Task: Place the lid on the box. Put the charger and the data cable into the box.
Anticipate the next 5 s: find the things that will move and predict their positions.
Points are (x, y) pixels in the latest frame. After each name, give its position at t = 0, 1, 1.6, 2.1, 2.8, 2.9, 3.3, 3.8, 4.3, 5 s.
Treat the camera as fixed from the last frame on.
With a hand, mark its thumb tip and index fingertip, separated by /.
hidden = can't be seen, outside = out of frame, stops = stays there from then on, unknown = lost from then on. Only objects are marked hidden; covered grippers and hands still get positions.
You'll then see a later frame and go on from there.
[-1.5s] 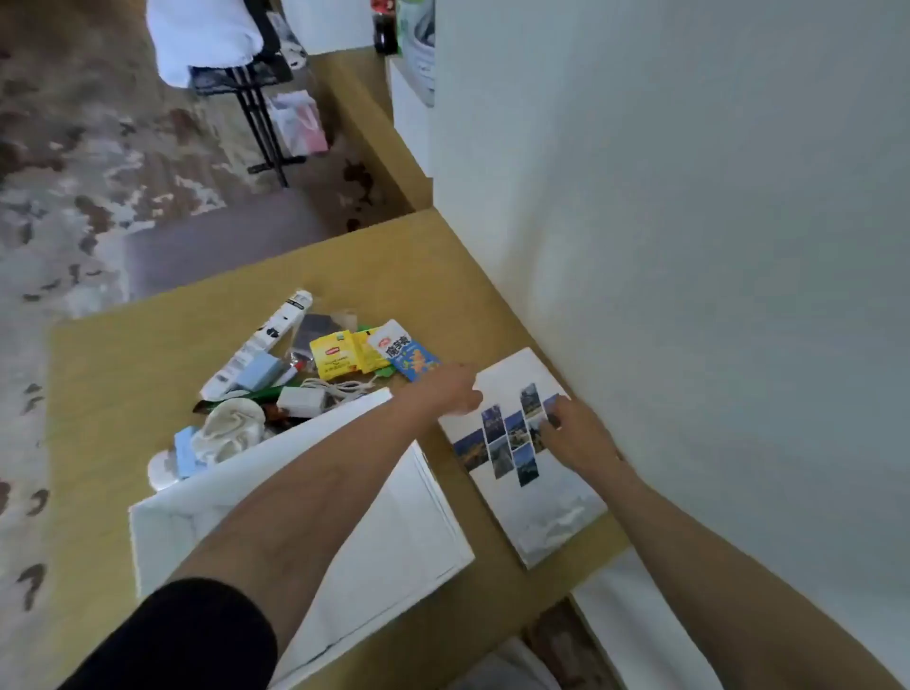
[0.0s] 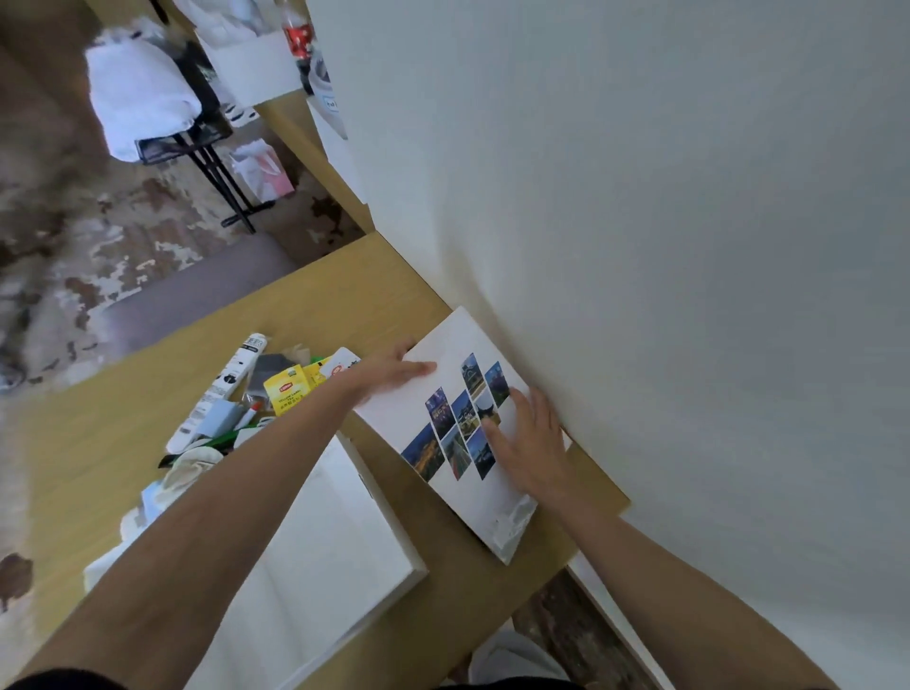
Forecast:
white lid with photo collage: (462, 427) (159, 617) (234, 605) (229, 624) (277, 591) stops
white charger: (208, 465) (208, 465) (208, 465) (208, 465) (208, 465) (208, 465) (228, 453) (248, 441) (250, 442) (122, 495)
thin white coiled cable: (244, 446) (244, 446) (244, 446) (244, 446) (244, 446) (244, 446) (244, 446) (275, 426) (280, 429) (254, 411)
left hand: (435, 361)/(425, 345) outside (98, 634)/(79, 583) (87, 638)/(92, 595) (222, 640)/(219, 567) (219, 636)/(217, 571) (166, 483)/(188, 468) (228, 463)/(238, 426) (244, 446)/(224, 440) (112, 500)/(119, 496)
right hand: (484, 421)/(512, 391) (194, 459)/(183, 422) (275, 474)/(268, 437) (273, 479)/(284, 464) (294, 561)/(276, 519) (288, 560)/(275, 519) (270, 440)/(263, 431) (285, 420)/(271, 417) (290, 443)/(283, 436) (261, 415)/(239, 407)

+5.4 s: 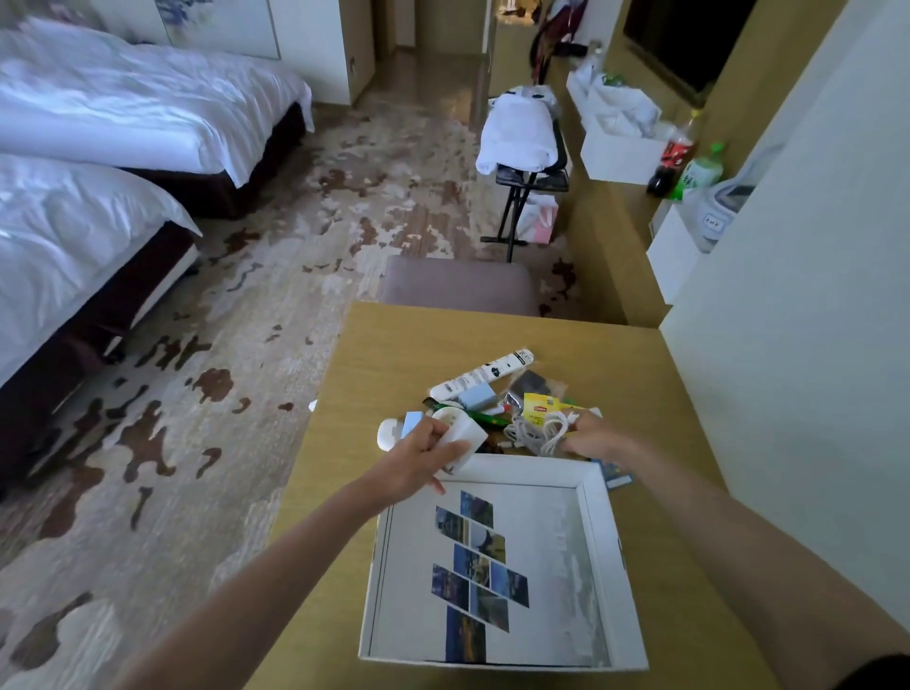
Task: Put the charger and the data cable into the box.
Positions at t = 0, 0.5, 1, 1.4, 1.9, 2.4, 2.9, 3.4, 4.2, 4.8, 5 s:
white charger: (461, 440) (448, 443) (380, 478) (359, 487) (390, 491) (433, 531) (459, 586) (432, 603) (414, 623) (412, 625) (406, 629)
thin white coiled cable: (549, 431) (554, 406) (434, 495) (420, 483) (429, 486) (437, 490) stops
left hand: (465, 441)/(455, 437) (450, 446)/(440, 443) (385, 484)/(370, 477) (365, 493)/(351, 484) (398, 500)/(385, 485) (438, 552)/(430, 518) (427, 527)/(431, 517) (393, 499)/(394, 461) (389, 505)/(400, 473) stops
right hand: (558, 447)/(546, 437) (548, 424)/(538, 403) (444, 504)/(436, 496) (440, 499)/(429, 474) (439, 517)/(427, 487) (474, 509)/(461, 509) (459, 605)/(452, 569) (426, 602)/(418, 575) (416, 590)/(439, 597) (393, 636)/(419, 603) (393, 646)/(407, 622)

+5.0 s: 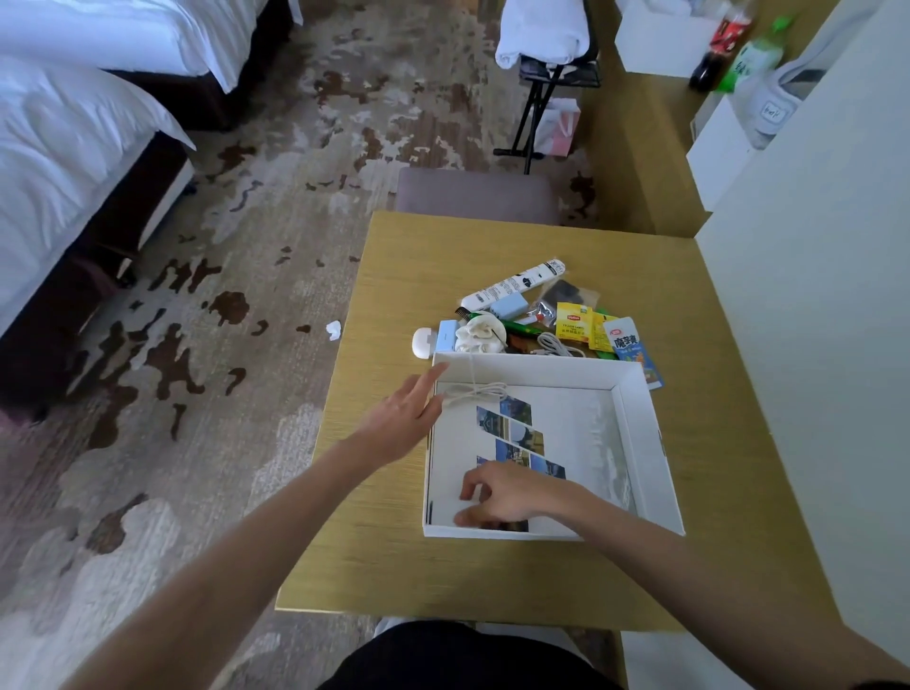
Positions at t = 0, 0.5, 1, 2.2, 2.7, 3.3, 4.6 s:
thick grey-white coiled cable: (555, 346) (555, 346) (556, 340) (674, 321) (610, 313) (467, 424) hidden
small white bundled cable: hidden hidden hidden (558, 353) (509, 289) (436, 316) (490, 409)
left hand: (442, 395)/(444, 367) (467, 351)/(476, 343) (532, 313)/(534, 322) (578, 334)/(569, 330) (522, 293)/(526, 286) (427, 327)/(420, 326) (481, 425)/(492, 403)
right hand: (451, 518)/(459, 501) (555, 363)/(548, 369) (565, 354)/(562, 350) (696, 299)/(683, 292) (595, 307)/(588, 272) (490, 435)/(453, 393) (501, 419)/(495, 430)

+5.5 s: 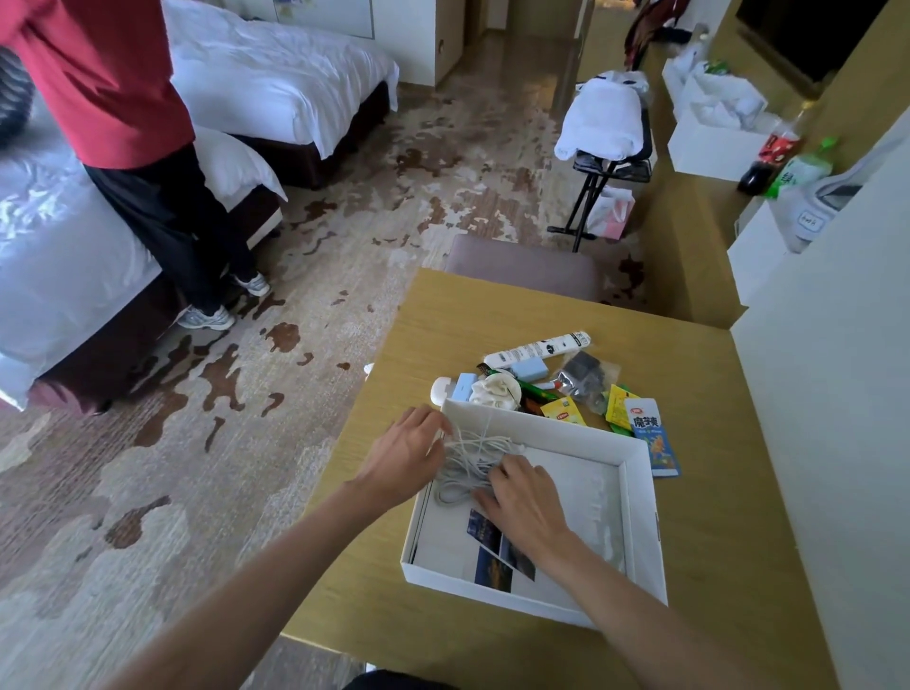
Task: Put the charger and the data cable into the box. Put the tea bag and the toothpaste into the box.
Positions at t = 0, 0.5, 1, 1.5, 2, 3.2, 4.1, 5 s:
yellow Lipton tea bag: (563, 413) (563, 413) (563, 413) (558, 431) (557, 443) (523, 417) (553, 469) (595, 580)
yellow Lipton tea bag: (620, 407) (620, 407) (620, 407) (628, 394) (639, 391) (538, 410) (564, 468) (601, 577)
left hand: (442, 437)/(447, 427) (439, 397)/(445, 402) (536, 361)/(544, 370) (570, 414)/(558, 375) (566, 426)/(558, 406) (521, 406)/(512, 402) (555, 439)/(544, 448) (551, 567)/(554, 552)
right hand: (481, 497)/(496, 489) (475, 476)/(491, 479) (610, 407)/(605, 405) (614, 420)/(629, 382) (610, 408)/(623, 377) (543, 414)/(557, 389) (573, 450)/(567, 437) (599, 554)/(602, 549)

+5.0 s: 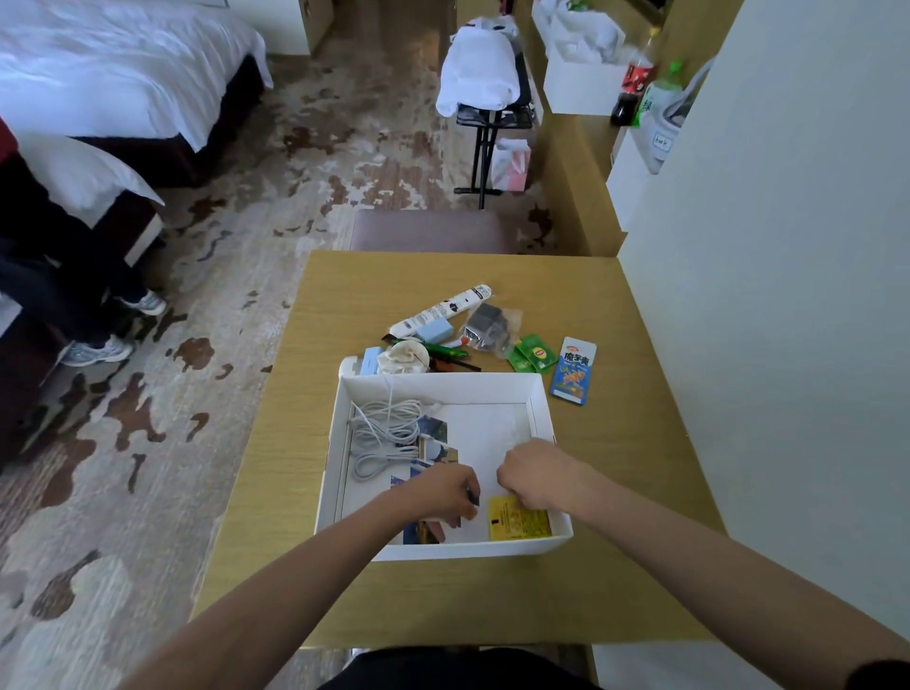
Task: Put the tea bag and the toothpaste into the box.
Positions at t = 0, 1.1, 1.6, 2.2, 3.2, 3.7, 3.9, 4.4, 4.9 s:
green Lipton tea bags: (532, 354) (525, 347) (534, 347) (482, 343) (513, 519) (520, 522) (520, 522) (482, 527) (482, 527)
left hand: (472, 511)/(476, 497) (490, 348)/(490, 349) (499, 352)/(499, 351) (467, 339)/(459, 346) (485, 497)/(486, 499) (490, 508)/(486, 501) (490, 493)/(489, 485) (445, 356)/(450, 364) (415, 334)/(419, 337)
right hand: (516, 488)/(518, 483) (510, 364)/(539, 330) (547, 353)/(546, 355) (487, 359)/(492, 326) (527, 486)/(525, 483) (515, 462)/(514, 452) (520, 424)/(515, 419) (501, 350)/(494, 348) (463, 352)/(453, 351)

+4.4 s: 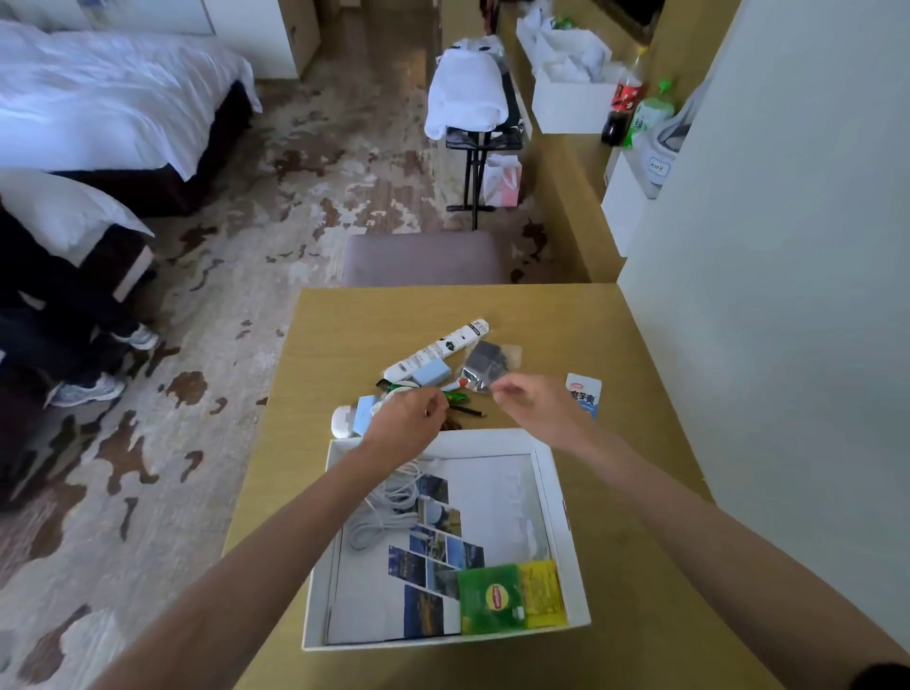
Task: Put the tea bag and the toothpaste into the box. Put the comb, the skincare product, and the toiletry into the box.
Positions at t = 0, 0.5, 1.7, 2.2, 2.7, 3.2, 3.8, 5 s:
slim green tube: (454, 397) (433, 383) (512, 327) (465, 420) (444, 521) (457, 536) (439, 547) (439, 547)
small light blue box: (432, 373) (432, 373) (448, 338) (396, 423) (377, 526) (415, 563) (413, 604) (413, 604)
left hand: (436, 403)/(442, 409) (403, 374)/(407, 376) (453, 343)/(442, 338) (408, 436)/(392, 415) (390, 539)/(376, 501) (430, 575)/(419, 534) (401, 612)/(404, 584) (456, 386)/(465, 392)
right hand: (495, 393)/(488, 391) (455, 388)/(445, 387) (498, 342)/(493, 333) (456, 429)/(456, 427) (463, 536)/(455, 523) (461, 533)/(451, 521) (473, 580)/(448, 577) (534, 392)/(525, 390)

